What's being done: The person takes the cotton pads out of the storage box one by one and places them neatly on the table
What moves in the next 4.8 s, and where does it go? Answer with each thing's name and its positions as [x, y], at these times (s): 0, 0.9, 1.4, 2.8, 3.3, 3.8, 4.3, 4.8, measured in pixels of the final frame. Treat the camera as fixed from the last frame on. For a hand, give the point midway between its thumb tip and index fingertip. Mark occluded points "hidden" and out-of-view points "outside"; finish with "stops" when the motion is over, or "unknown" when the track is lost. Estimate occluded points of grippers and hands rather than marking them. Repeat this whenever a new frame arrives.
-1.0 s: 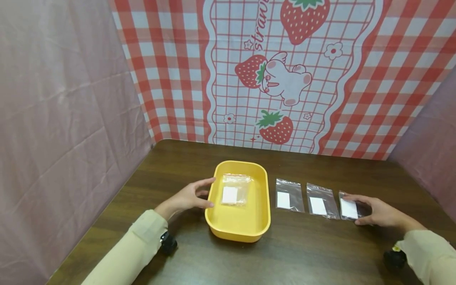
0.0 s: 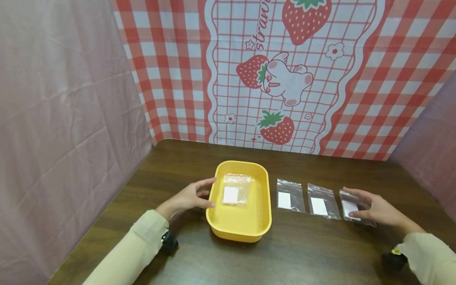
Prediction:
right hand: [347, 201] [318, 192] [302, 184] [256, 166] [246, 159] [239, 157] [231, 168] [230, 184]

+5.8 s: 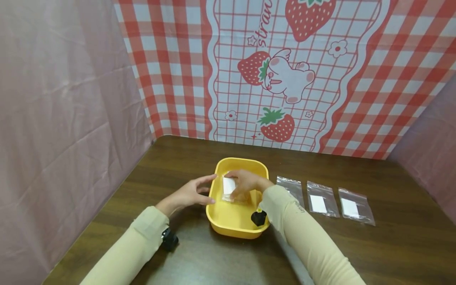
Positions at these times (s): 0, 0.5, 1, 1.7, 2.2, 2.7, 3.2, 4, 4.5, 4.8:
cotton pad in clear zip bag: [230, 184] [231, 176] [236, 172] [251, 174] [267, 183] [287, 199] [294, 227] [294, 238] stops
right hand: [232, 187] [232, 178] [236, 172] [249, 174] [264, 182] [282, 199] [290, 226] [289, 239] [290, 232] [290, 221]

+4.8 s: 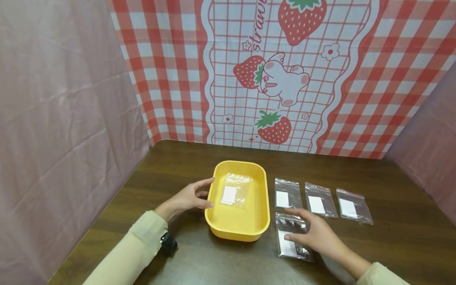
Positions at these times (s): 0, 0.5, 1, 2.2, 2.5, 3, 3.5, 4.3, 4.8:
right hand: [288, 222] [286, 203] [282, 193] [255, 172] [247, 169] [235, 165] [229, 159] [228, 181] [233, 194]

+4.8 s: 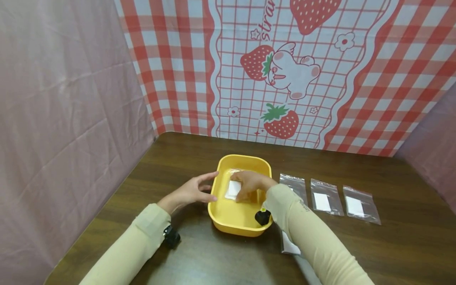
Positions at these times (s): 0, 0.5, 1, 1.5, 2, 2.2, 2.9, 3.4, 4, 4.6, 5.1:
cotton pad in clear zip bag: [234, 188] [236, 183] [236, 178] [236, 172] [240, 173] [244, 176] [262, 185] [281, 200] [313, 224] [340, 241] [344, 249]
right hand: [237, 189] [240, 185] [238, 179] [238, 172] [239, 173] [241, 175] [258, 182] [273, 196] [302, 218] [328, 234] [333, 243]

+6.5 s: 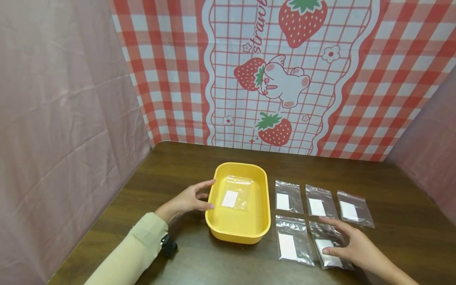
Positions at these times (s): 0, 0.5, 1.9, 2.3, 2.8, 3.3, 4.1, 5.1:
right hand: [323, 234] [315, 216] [270, 191] [258, 183] [246, 170] [237, 163] [232, 179] [238, 196]

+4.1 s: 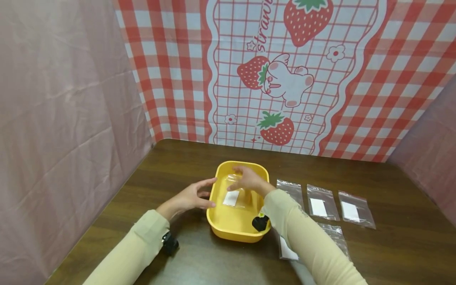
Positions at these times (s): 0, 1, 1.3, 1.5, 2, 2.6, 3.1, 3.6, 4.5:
cotton pad in clear zip bag: [234, 196] [233, 194] [234, 191] [235, 190] [234, 185] [236, 175] [250, 179] [269, 192] [324, 223]
right hand: [234, 178] [239, 195] [242, 189] [242, 186] [243, 182] [245, 174] [258, 175] [276, 188] [330, 219]

